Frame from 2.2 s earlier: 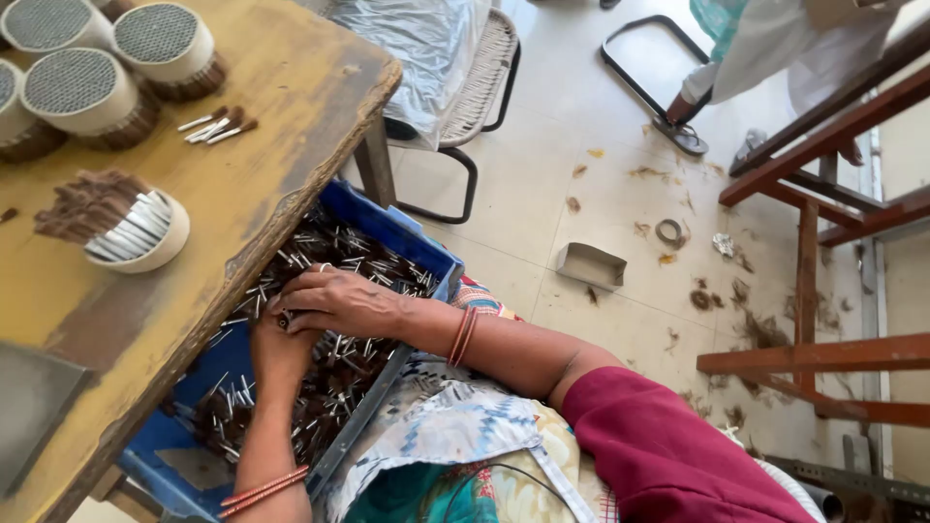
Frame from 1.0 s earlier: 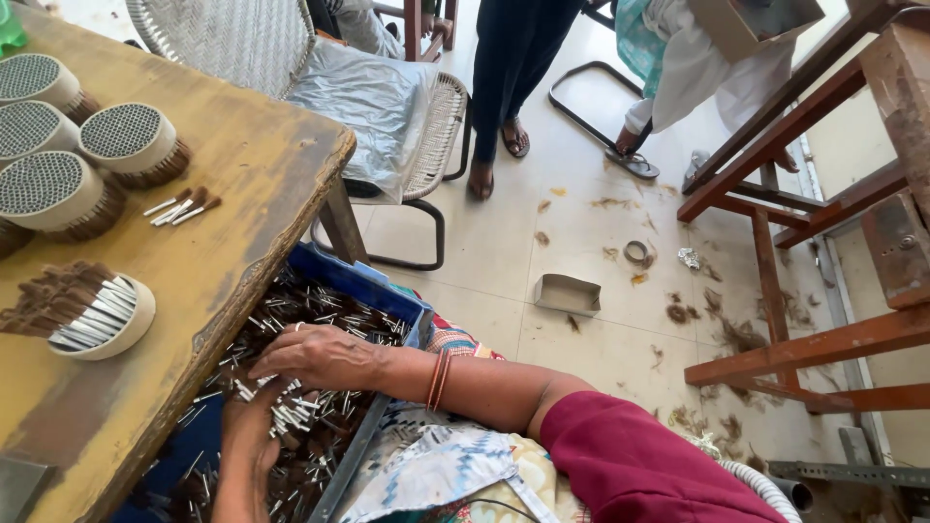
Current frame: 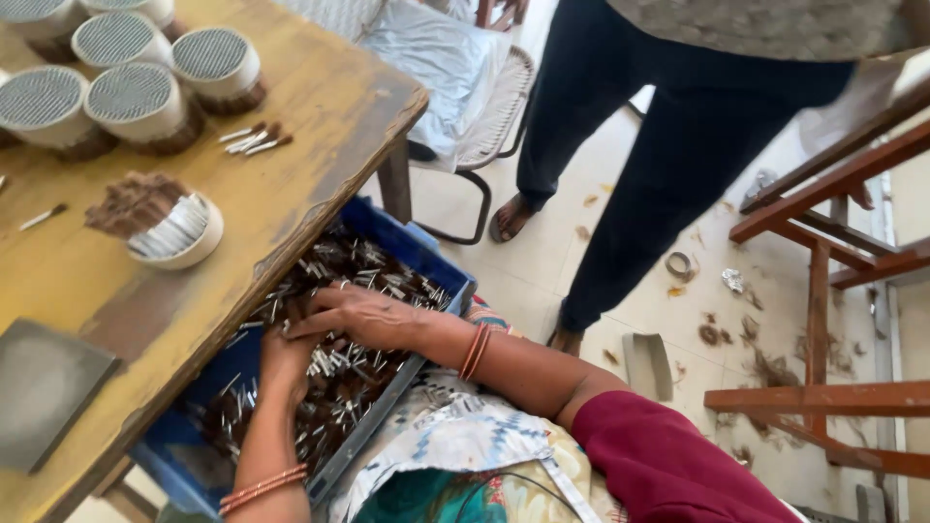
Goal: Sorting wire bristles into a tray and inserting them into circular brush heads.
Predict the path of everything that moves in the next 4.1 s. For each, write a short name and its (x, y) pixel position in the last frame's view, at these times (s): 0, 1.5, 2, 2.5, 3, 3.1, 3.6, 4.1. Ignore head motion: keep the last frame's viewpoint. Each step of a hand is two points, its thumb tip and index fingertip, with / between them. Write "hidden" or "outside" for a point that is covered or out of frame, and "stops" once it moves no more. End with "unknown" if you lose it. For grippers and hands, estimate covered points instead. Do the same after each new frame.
bunch of brown-bristled brush tips with metal ferrules: (291, 315) (280, 321) (286, 308) (298, 300) (286, 319) (293, 335) (290, 324) (293, 324)
left hand: (321, 318)/(319, 303) (294, 297)/(308, 287) (306, 300)/(305, 289) (322, 307)/(309, 289) (291, 303)/(279, 283) (301, 314)/(285, 289) (273, 304)/(284, 302) (296, 302)/(306, 303)
right hand: (337, 347)/(295, 330) (303, 355)/(285, 329) (316, 300)/(303, 291) (322, 329)/(289, 319) (310, 335)/(297, 315) (310, 368)/(281, 310) (327, 375)/(291, 359) (314, 357)/(298, 333)

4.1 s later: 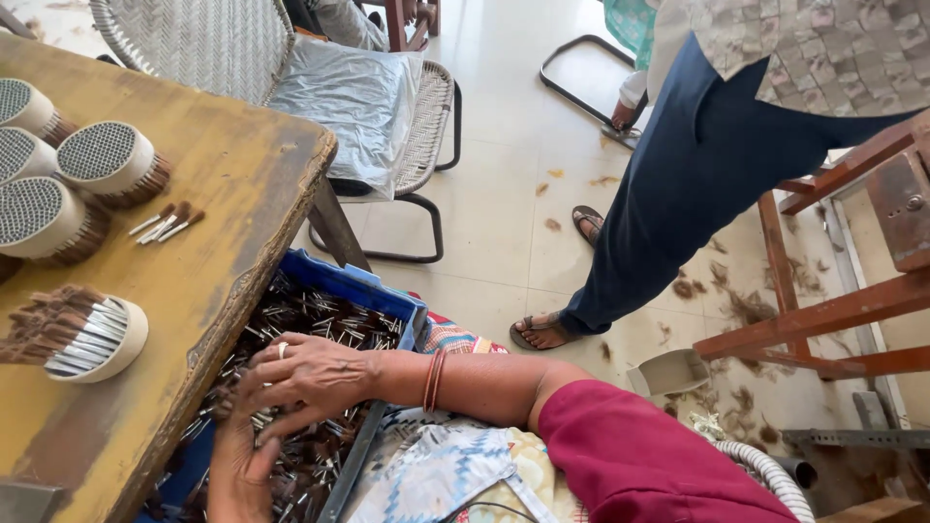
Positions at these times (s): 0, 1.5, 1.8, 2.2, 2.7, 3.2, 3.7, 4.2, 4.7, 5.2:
bunch of brown-bristled brush tips with metal ferrules: (247, 400) (271, 386) (278, 390) (276, 385) (255, 377) (268, 387) (254, 383) (252, 379) (255, 380) (253, 387)
left hand: (248, 375)/(262, 371) (283, 371)/(281, 361) (290, 373)/(287, 364) (295, 371)/(292, 366) (300, 382)/(262, 354) (282, 379)/(267, 365) (291, 375)/(266, 356) (288, 375)/(274, 362) (288, 378)/(273, 358) (255, 365)/(243, 351)
right hand: (272, 430)/(249, 411) (600, 398)/(343, 271) (447, 159)/(385, 128) (415, 217)/(409, 221) (257, 403)/(244, 390) (267, 369)/(254, 361) (270, 378)/(244, 372) (271, 366)/(261, 355) (279, 384)/(263, 376) (266, 373)/(255, 370)

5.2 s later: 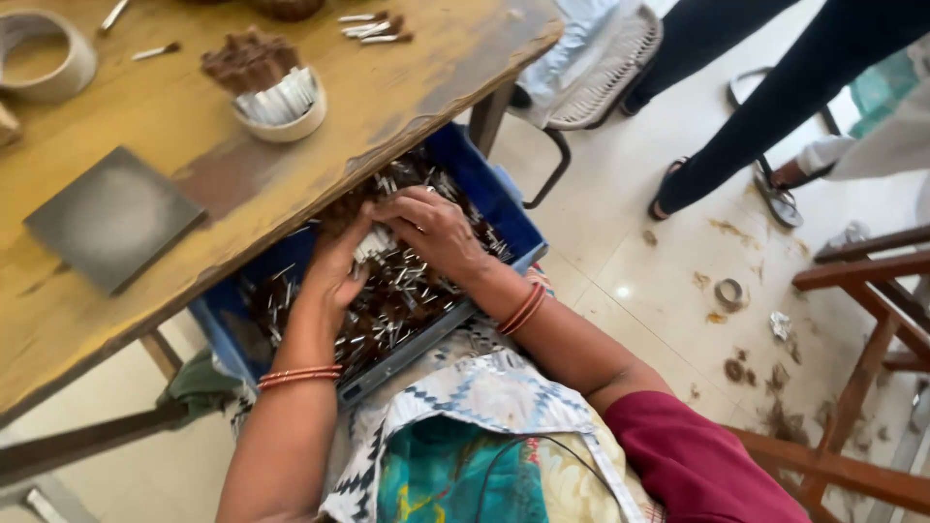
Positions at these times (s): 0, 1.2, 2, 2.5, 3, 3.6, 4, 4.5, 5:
bunch of brown-bristled brush tips with metal ferrules: (360, 230) (341, 240) (356, 214) (360, 238) (371, 250) (365, 241) (347, 220) (353, 219) (353, 211)
left hand: (367, 212)/(358, 193) (354, 210)/(361, 201) (389, 234)/(376, 206) (372, 230)/(366, 211) (381, 243)/(379, 212) (384, 236)/(382, 229) (363, 234)/(361, 218) (376, 234)/(366, 202) (380, 230)/(367, 205)
right hand: (385, 224)/(379, 216) (370, 250)/(347, 242) (379, 199)/(372, 183) (388, 207)/(385, 201) (370, 293)/(337, 217) outside (362, 244)/(344, 222) (367, 246)/(356, 227) (368, 236)/(360, 225)

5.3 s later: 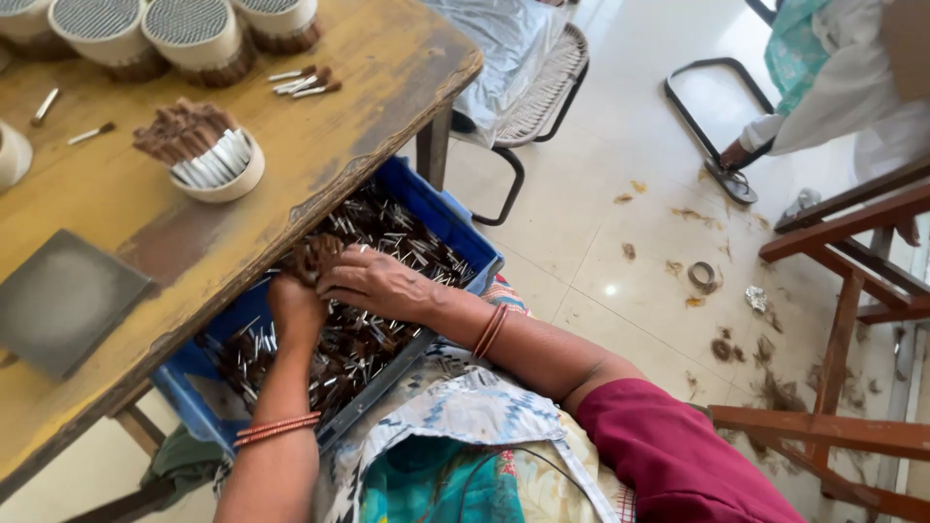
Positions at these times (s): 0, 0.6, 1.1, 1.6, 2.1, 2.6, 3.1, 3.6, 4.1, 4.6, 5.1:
bunch of brown-bristled brush tips with metal ferrules: (312, 261) (291, 272) (295, 267) (309, 269) (302, 280) (319, 286) (350, 273) (305, 274) (326, 280) (318, 272) (328, 276)
left hand: (332, 276)/(323, 260) (325, 259)/(314, 243) (333, 267)/(317, 243) (350, 274)/(327, 253) (324, 261)/(317, 245) (360, 290)/(360, 270) (370, 285)/(336, 230) (324, 266)/(313, 245) (354, 289)/(348, 258) (343, 282)/(303, 241) (352, 288)/(324, 244)
right hand: (332, 303)/(321, 295) (318, 276)/(310, 263) (331, 263)/(312, 247) (328, 267)/(329, 256) (313, 290)/(307, 273) (326, 323)/(283, 260) (343, 252)/(338, 246) (321, 281)/(321, 257) (338, 318)/(295, 258) (319, 282)/(302, 241) (327, 266)/(325, 255)

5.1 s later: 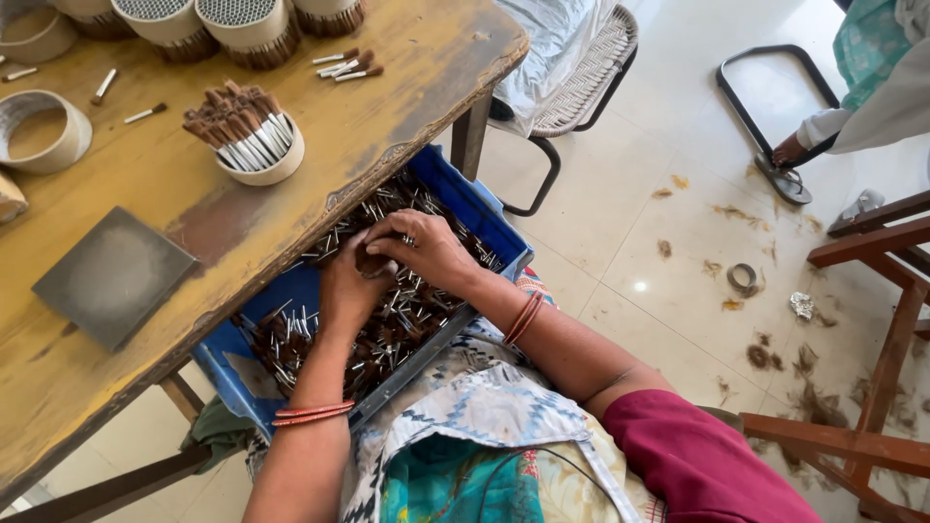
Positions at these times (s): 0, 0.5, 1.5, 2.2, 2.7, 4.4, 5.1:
bunch of brown-bristled brush tips with metal ferrules: (373, 257) (361, 253) (387, 250) (341, 253) (376, 263) (273, 135) (273, 135)
left hand: (394, 270)/(369, 224) (389, 258)/(374, 230) (403, 271)/(367, 216) (356, 243)/(344, 225) (410, 265)/(411, 241) (296, 226)/(255, 204) (346, 257)/(288, 232)
right hand: (375, 248)/(373, 237) (376, 246)/(370, 220) (388, 241)/(379, 233) (370, 256)/(356, 234) (386, 299)/(342, 241) unknown

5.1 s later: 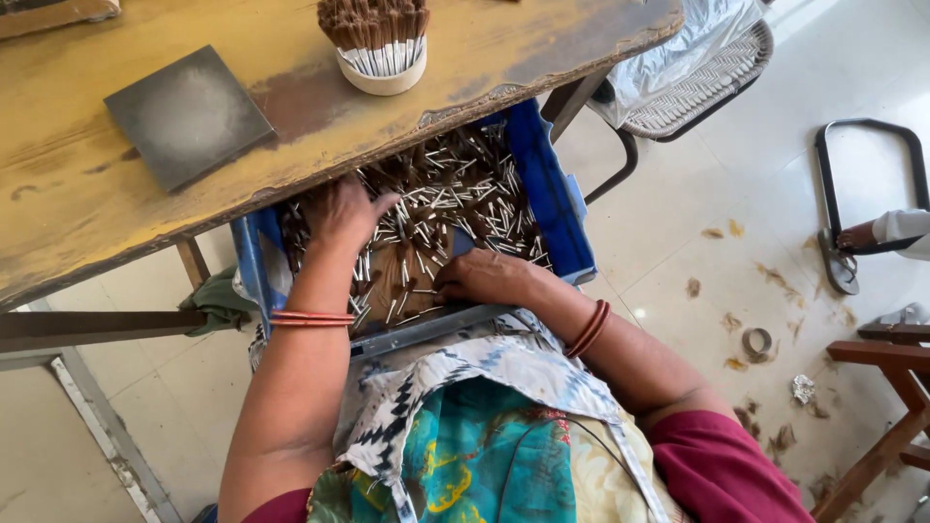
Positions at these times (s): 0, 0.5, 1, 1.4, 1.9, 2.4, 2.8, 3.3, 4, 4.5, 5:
bunch of brown-bristled brush tips with metal ferrules: hidden (411, 217) (401, 226) (397, 198) (414, 218) (404, 213) (389, 206) (398, 213) (400, 214) stops
left hand: (391, 203)/(343, 159) (429, 252)/(397, 178) (403, 239)/(382, 205) (411, 190)/(420, 196) (440, 240)/(436, 221) (424, 242)/(424, 211) (394, 189)/(407, 191) (436, 232)/(433, 226) (433, 231)/(432, 220) (432, 223)/(431, 211) (428, 230)/(433, 212)
right hand: (444, 294)/(441, 283) (429, 252)/(419, 194) (422, 233)/(422, 209) (409, 239)/(424, 197) (432, 205)/(428, 192) (411, 222)/(410, 195) (406, 222)/(406, 209) (423, 216)/(418, 202) (425, 221)/(412, 207) (416, 216)/(416, 183) (412, 237)/(400, 221)

